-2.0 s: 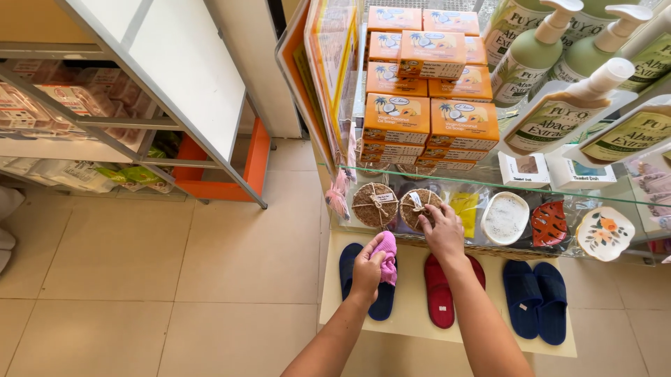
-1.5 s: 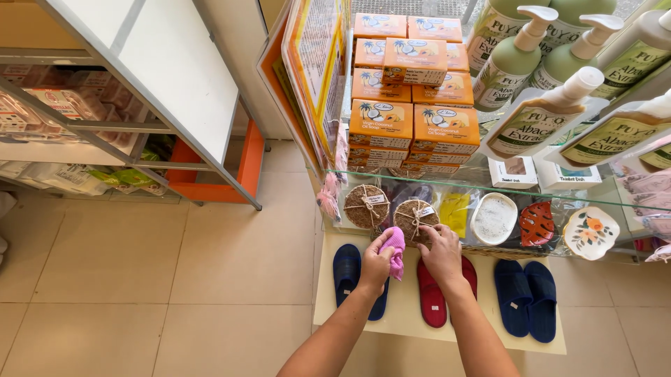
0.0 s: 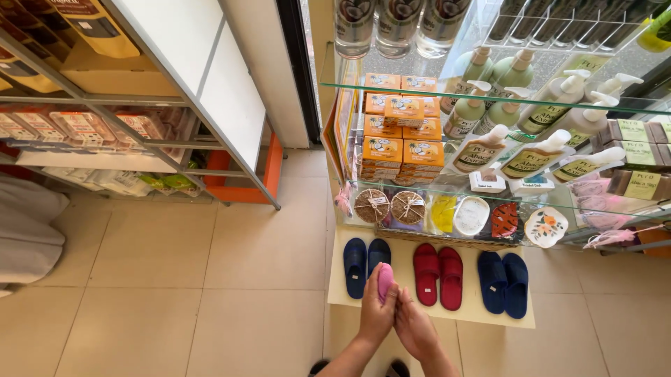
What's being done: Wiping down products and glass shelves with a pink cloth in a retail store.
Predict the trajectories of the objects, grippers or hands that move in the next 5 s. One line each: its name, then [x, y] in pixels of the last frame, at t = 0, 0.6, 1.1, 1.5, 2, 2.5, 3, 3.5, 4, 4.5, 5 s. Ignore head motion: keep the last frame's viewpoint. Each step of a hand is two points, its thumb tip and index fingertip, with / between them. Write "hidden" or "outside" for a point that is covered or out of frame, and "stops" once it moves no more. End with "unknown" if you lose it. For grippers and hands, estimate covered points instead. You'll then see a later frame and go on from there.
pink cloth: [385, 281] [387, 234] [385, 178] [388, 160] [387, 161] [388, 162] [375, 202] [389, 260] [399, 185] [419, 173] [413, 154]
round brown coaster bundle tied with twine: [395, 186] [395, 186] [395, 186] [401, 176] [401, 179] [403, 176] [410, 190] [410, 253] [441, 235] [433, 241] [446, 251]
left hand: [394, 284]/[380, 264] [393, 240]/[385, 225] [390, 177]/[392, 177] [394, 159]/[395, 159] [391, 158]/[394, 159] [393, 158]/[395, 161] [381, 195]/[381, 196] [394, 239]/[405, 238] [397, 191]/[399, 176] [413, 175]/[419, 172] [410, 156]/[414, 160]
right hand: [408, 291]/[389, 285] [425, 234]/[419, 230] [424, 169]/[423, 164] [416, 154]/[418, 148] [415, 156]/[422, 152] [417, 156]/[423, 153] [434, 192]/[429, 189] [433, 261]/[427, 251] [451, 245]/[453, 235] [444, 243]/[449, 234] [457, 255]/[462, 244]

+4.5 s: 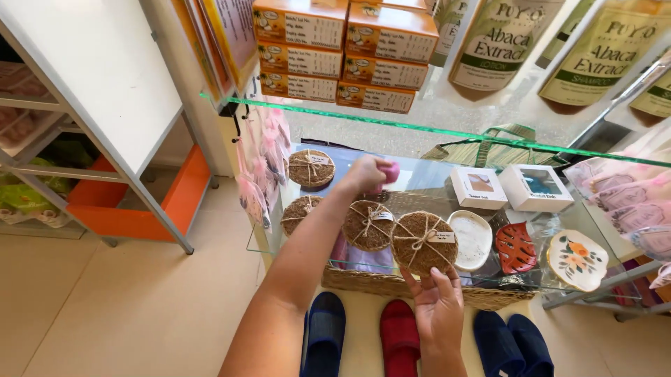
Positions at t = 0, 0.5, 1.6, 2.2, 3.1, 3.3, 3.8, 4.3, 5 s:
pink cloth: [389, 171] [379, 152] [408, 163] [408, 245] [317, 133] [326, 131] [315, 134] [314, 192] hidden
round brown coaster bundle tied with twine: [424, 243] [452, 267] [499, 271] [506, 302] [376, 154] [364, 153] [355, 166] [354, 125] [354, 125]
left hand: [379, 174]/[388, 169] [375, 155]/[381, 162] [410, 179]/[412, 179] [403, 253]/[412, 253] [314, 145]/[319, 129] [323, 134]/[324, 120] [308, 141]/[315, 124] [306, 219]/[313, 181] unknown
right hand: [436, 271]/[443, 256] [461, 293]/[468, 274] [500, 313]/[501, 288] [506, 369]/[503, 334] [396, 182]/[410, 174] [379, 169]/[396, 163] [375, 169]/[375, 170] [344, 195]/[328, 197] unknown

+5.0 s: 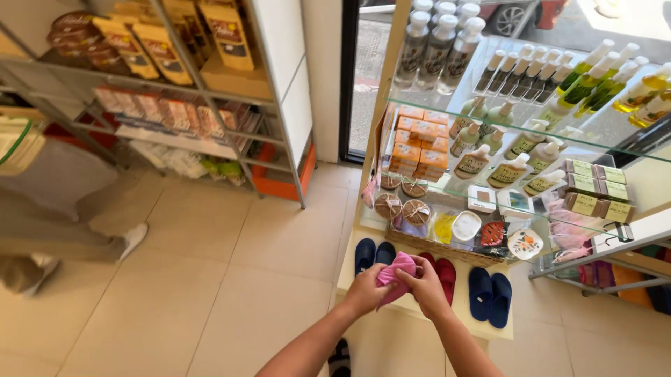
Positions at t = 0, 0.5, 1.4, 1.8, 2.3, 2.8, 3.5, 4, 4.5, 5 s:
pink cloth: [396, 276] [413, 361] outside [409, 293] [376, 212] [389, 181] [399, 134] [401, 158] [404, 175] [403, 210]
left hand: [397, 284]/[389, 263] [394, 354]/[397, 344] outside/[436, 361] [407, 285]/[411, 268] [373, 212]/[376, 207] [389, 181]/[386, 175] [391, 142]/[378, 127] [398, 129]/[385, 124] [390, 133]/[387, 129] [367, 166]/[364, 164]
right hand: [401, 271]/[405, 258] [421, 366]/[425, 361] outside/[432, 363] [417, 290]/[420, 264] [393, 218]/[397, 211] [399, 179]/[398, 174] [398, 134]/[409, 122] [400, 155]/[407, 145] [408, 168]/[412, 161] [411, 190]/[398, 193]

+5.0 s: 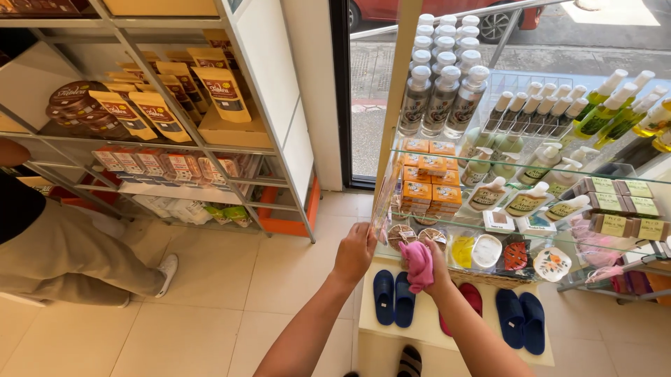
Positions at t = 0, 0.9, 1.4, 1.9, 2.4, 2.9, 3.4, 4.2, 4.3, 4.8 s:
pink cloth: [417, 264] [403, 316] [441, 314] [458, 337] [382, 272] [403, 282] [437, 303] [455, 294] [459, 294] [465, 287]
stack of yellow laminated flyers: [386, 199] [373, 245] [410, 232] [433, 242] [445, 255] [431, 262] [426, 272] [413, 278] stops
left hand: [373, 232]/[370, 229] [307, 304]/[312, 307] [369, 319]/[362, 331] outside/[462, 332] [389, 287]/[385, 257] [411, 301]/[413, 279] [433, 324]/[445, 304] [445, 313]/[462, 293] [448, 313]/[465, 292] [450, 306]/[476, 290]
right hand: [424, 242]/[410, 244] [394, 281]/[386, 285] [433, 284]/[427, 293] [465, 303]/[441, 298] [461, 307]/[457, 301] [463, 316]/[457, 310] [466, 325]/[458, 317] [462, 332]/[451, 321] [464, 334]/[452, 322] [460, 340]/[448, 329]

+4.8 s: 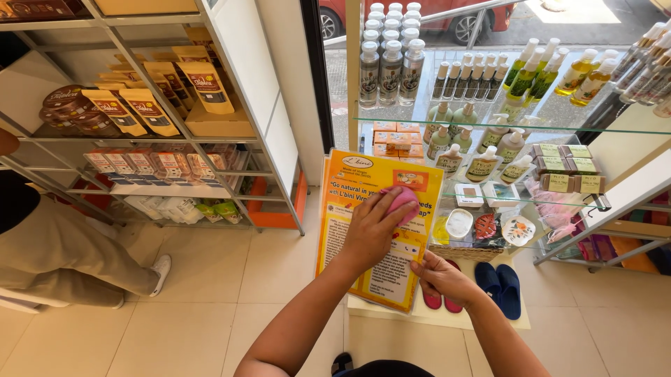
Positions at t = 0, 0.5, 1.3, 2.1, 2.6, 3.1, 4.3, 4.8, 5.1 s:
pink cloth: [403, 203] [419, 179] [375, 179] [422, 264] [338, 215] [371, 241] [409, 208] [391, 170] [466, 214]
stack of yellow laminated flyers: [379, 230] [369, 236] [394, 221] [422, 191] [420, 209] [422, 210] [399, 234] stops
left hand: [393, 222]/[410, 202] [410, 198]/[428, 175] [386, 190]/[385, 172] [416, 273]/[432, 262] [329, 208]/[332, 194] [382, 250]/[390, 227] [418, 229]/[411, 198] [401, 174]/[397, 149] [455, 230]/[474, 214]
right hand: [412, 265]/[403, 259] [407, 265]/[399, 253] [426, 251]/[421, 238] [446, 238]/[446, 224] [450, 242]/[446, 231] [429, 242]/[448, 228] [423, 264]/[423, 250] [421, 274]/[417, 256] [426, 270]/[424, 252]

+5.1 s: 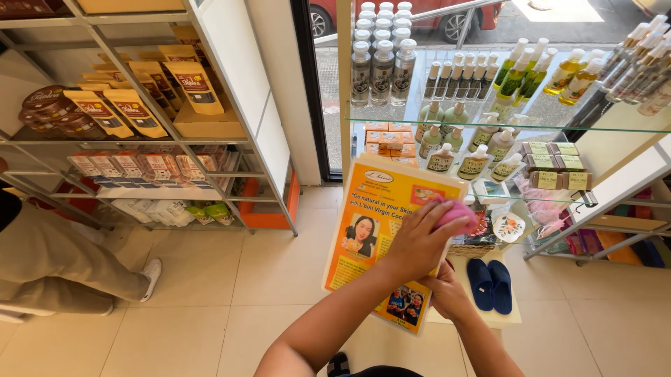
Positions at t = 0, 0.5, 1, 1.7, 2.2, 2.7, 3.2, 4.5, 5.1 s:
pink cloth: [457, 218] [418, 275] [348, 240] [375, 262] [340, 263] [333, 282] [306, 238] [328, 194] [332, 175]
stack of yellow laminated flyers: [394, 241] [435, 227] [428, 232] [417, 221] [396, 224] [365, 215] [336, 212] [340, 177] [342, 160]
left hand: [446, 234]/[465, 218] [409, 288]/[422, 270] [358, 255]/[364, 249] [378, 274]/[385, 258] [352, 264]/[356, 250] [337, 261]/[330, 241] [323, 252]/[315, 229] [338, 207]/[331, 183] [343, 183]/[337, 165]
right hand: [418, 274]/[417, 255] [438, 256]/[443, 241] [432, 257]/[439, 245] [428, 237]/[425, 222] [420, 243]/[405, 237] [389, 231]/[387, 223] [348, 224]/[341, 218] [347, 214]/[341, 212] [345, 211]/[348, 198]

